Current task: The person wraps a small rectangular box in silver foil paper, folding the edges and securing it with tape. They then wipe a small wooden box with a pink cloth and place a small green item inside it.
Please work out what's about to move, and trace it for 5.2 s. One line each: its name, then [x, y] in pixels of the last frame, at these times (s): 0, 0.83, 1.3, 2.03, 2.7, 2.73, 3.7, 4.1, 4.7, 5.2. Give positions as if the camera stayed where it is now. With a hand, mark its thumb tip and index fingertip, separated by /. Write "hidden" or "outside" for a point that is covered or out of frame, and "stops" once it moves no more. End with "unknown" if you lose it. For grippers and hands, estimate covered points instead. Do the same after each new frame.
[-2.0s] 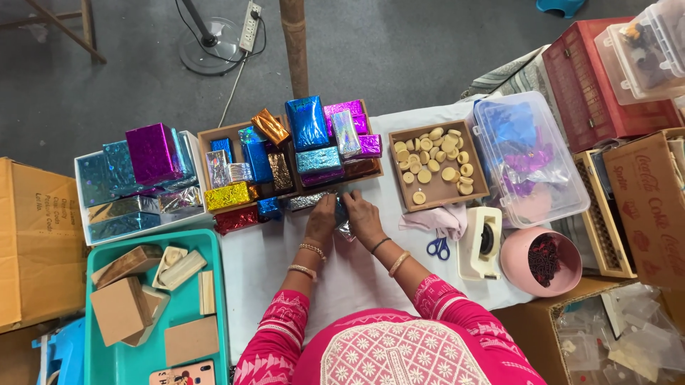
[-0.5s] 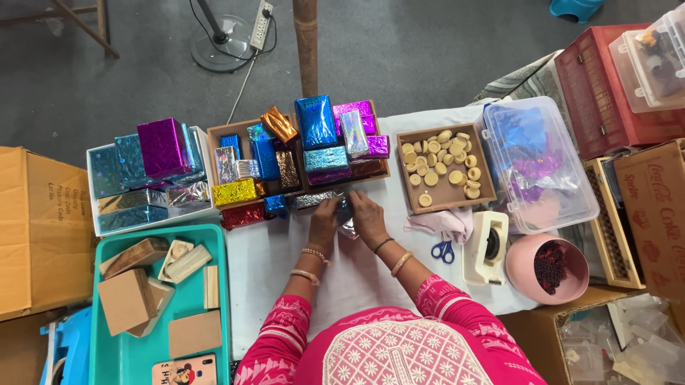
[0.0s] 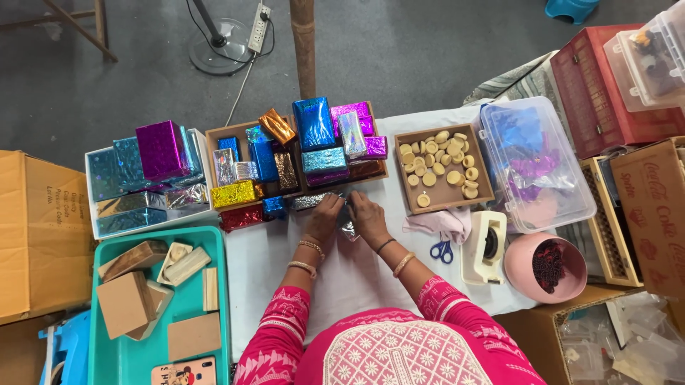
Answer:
left hand: [336, 209]/[343, 199] [339, 211]/[337, 196] [338, 212]/[336, 202] [340, 210]/[338, 205] [340, 210]/[338, 208] [340, 211]/[338, 208] [340, 214]/[330, 208] [342, 214]/[333, 208] [342, 221]/[342, 199] [336, 229]/[334, 207]

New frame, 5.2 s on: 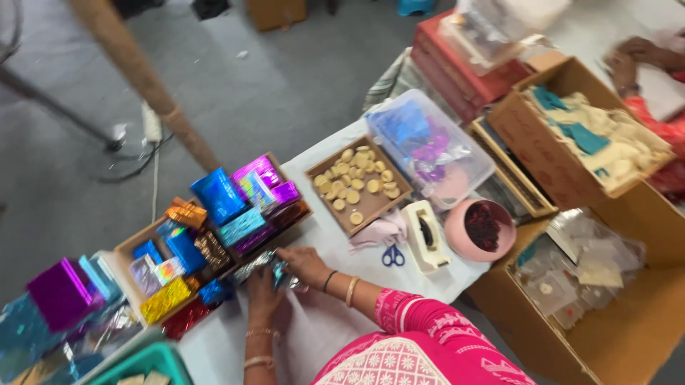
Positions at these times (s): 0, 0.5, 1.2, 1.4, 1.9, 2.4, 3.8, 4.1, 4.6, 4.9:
small light-blue foil-wrapped box: [277, 273] [277, 266] [276, 257] [278, 261] [284, 260] stops
left hand: [283, 286]/[272, 266] [290, 272]/[286, 263] [289, 270]/[269, 251] [289, 269]/[271, 250] [280, 262]/[277, 255] [274, 260]/[274, 257] [282, 266]/[278, 261] [280, 268]/[279, 263] [279, 264]/[275, 260] [277, 260]/[274, 257]

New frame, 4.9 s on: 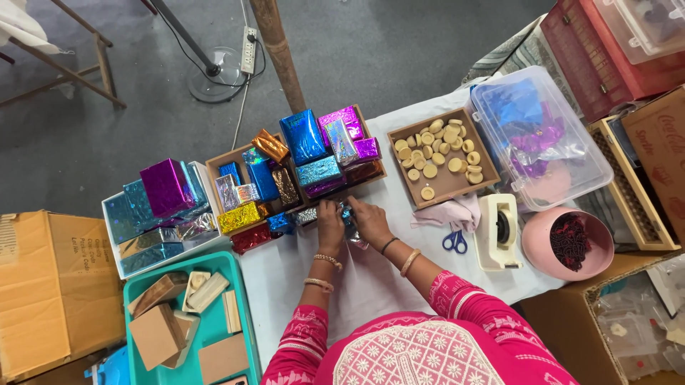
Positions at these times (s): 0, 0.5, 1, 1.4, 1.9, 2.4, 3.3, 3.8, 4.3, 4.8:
small light-blue foil-wrapped box: [346, 214] [347, 217] [349, 218] [345, 214] [344, 213] [343, 213] [349, 209] [353, 202] [358, 195] [355, 196]
left hand: [340, 209]/[339, 207] [342, 213]/[341, 211] [341, 208]/[340, 209] [351, 222]/[342, 208] [349, 225]/[343, 210] [348, 225]/[341, 212] [355, 216]/[350, 196] [363, 199]/[368, 190] [351, 216]/[357, 202] [345, 221]/[355, 201]
right hand: [351, 216]/[349, 200] [350, 214]/[346, 202] [352, 213]/[350, 204] [351, 214]/[353, 204] [351, 217]/[352, 207] [349, 218]/[351, 205] [354, 207]/[355, 194] stops

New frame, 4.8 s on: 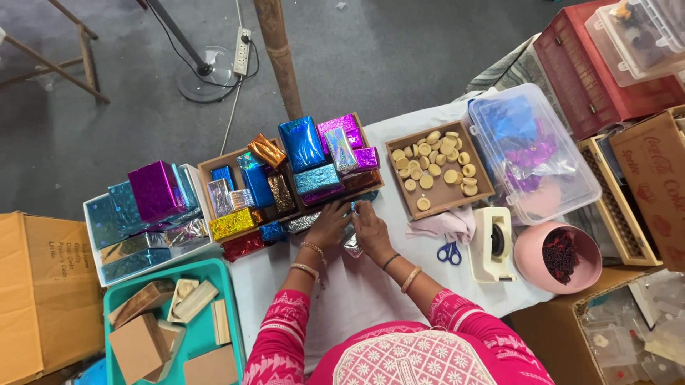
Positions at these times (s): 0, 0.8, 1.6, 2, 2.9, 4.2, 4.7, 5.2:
silver foil-wrapped box: [352, 243] [352, 243] [349, 238] [358, 233] [354, 228] [349, 233] [352, 234] [355, 231]
small light-blue foil-wrapped box: [354, 206] [334, 215] [338, 216] [349, 215] stops
left hand: [342, 230]/[353, 211] [367, 208]/[361, 201] [356, 253]/[341, 230] [352, 249]/[345, 230] [346, 242]/[344, 234] [330, 242]/[322, 234] [330, 241]/[332, 240] [338, 245]/[330, 241]
right hand: [353, 215]/[357, 204] [355, 212]/[360, 204] [352, 209]/[356, 204] [376, 196]/[374, 198] [362, 234]/[357, 219] [375, 240]/[379, 222] [369, 237]/[373, 216] [373, 242]/[374, 219]

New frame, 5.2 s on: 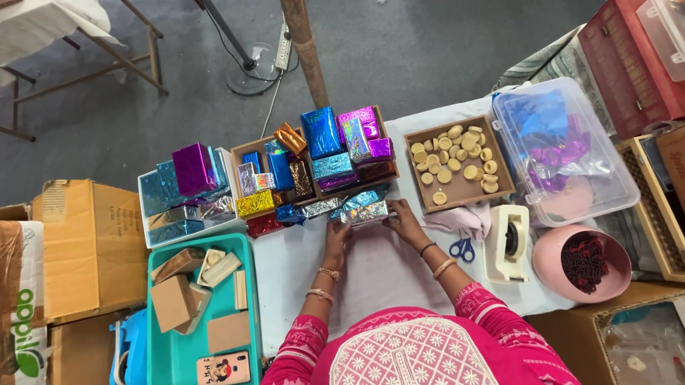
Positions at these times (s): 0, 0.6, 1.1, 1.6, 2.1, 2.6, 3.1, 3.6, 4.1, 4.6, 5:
left hand: [348, 224]/[342, 220] [352, 226]/[346, 220] [349, 223]/[342, 214] [359, 210]/[350, 198] [363, 212]/[349, 195] [361, 211]/[343, 197] [363, 228]/[358, 199] [360, 224]/[358, 205] stops
right hand: [382, 224]/[384, 201] [385, 220]/[390, 206] [381, 229]/[387, 207] [385, 235]/[387, 212] [382, 225]/[379, 196] [377, 224]/[379, 196] [379, 220]/[376, 192] [377, 188]/[382, 182] [376, 184]/[378, 181] [381, 182]/[384, 178] [388, 206]/[388, 197]

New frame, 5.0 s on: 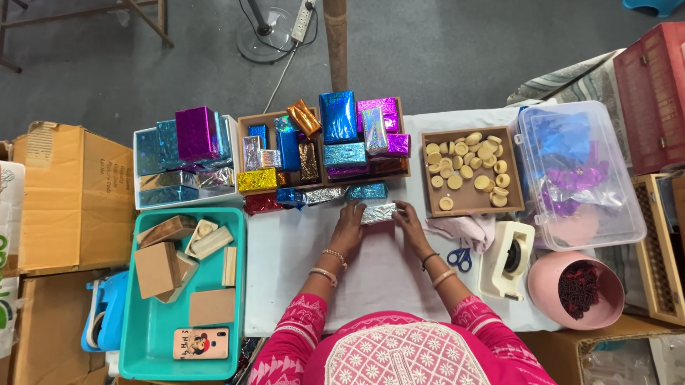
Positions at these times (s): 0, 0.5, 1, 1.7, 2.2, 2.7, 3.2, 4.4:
silver foil-wrapped box: [378, 213] [376, 228] [377, 238] [364, 247] [326, 256] [190, 205] [154, 153] [163, 137]
left hand: [364, 227]/[366, 205] [356, 243]/[362, 222] [362, 250]/[347, 236] [351, 256]/[346, 244] [310, 263]/[307, 251] [193, 231]/[192, 230] [162, 164]/[156, 175] [185, 264]/[145, 264]
right hand: [395, 212]/[395, 202] [399, 215]/[394, 211] [400, 235]/[396, 223] [393, 244]/[387, 236] [394, 247]/[396, 236] [395, 245]/[396, 233] stops

